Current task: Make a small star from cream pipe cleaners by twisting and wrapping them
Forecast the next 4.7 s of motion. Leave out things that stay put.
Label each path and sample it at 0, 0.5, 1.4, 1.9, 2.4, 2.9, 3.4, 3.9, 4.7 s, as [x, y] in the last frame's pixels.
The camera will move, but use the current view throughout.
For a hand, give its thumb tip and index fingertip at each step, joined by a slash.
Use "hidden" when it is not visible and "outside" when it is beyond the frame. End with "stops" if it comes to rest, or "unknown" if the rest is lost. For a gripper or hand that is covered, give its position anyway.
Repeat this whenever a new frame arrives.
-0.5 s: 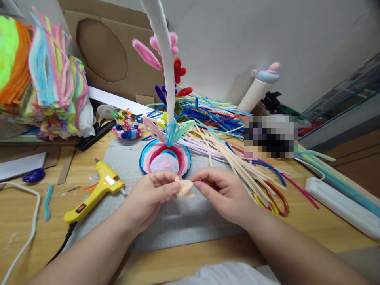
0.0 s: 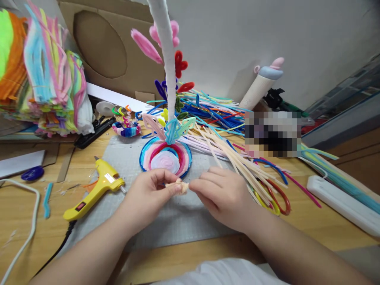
cream pipe cleaner star with a long tail: [182, 186] [184, 223] [185, 184] [184, 184] [184, 189] [185, 183] [178, 183] [181, 182] [182, 202]
left hand: [185, 185]/[181, 187] [187, 217]/[185, 213] [190, 187]/[187, 184] [191, 186]/[188, 182] [185, 181]/[183, 180] [185, 180]/[181, 178] [189, 185]/[184, 183] [188, 185]/[185, 183] [191, 211]/[185, 210]
right hand: [196, 189]/[191, 192] [188, 216]/[191, 217] [191, 184]/[192, 184] [190, 182]/[186, 185] [194, 187]/[191, 186] [192, 184]/[194, 184] [190, 184]/[190, 186] [192, 187]/[191, 190] [191, 204]/[192, 202]

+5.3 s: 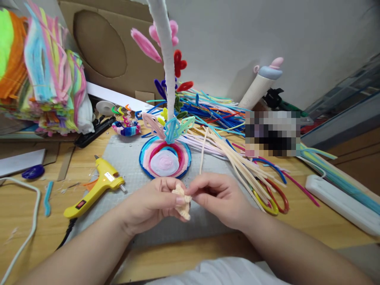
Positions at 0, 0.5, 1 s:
cream pipe cleaner star with a long tail: [182, 202] [180, 194] [179, 196]
right hand: [192, 195]/[188, 198] [203, 200]/[191, 201] [201, 197]/[190, 200]

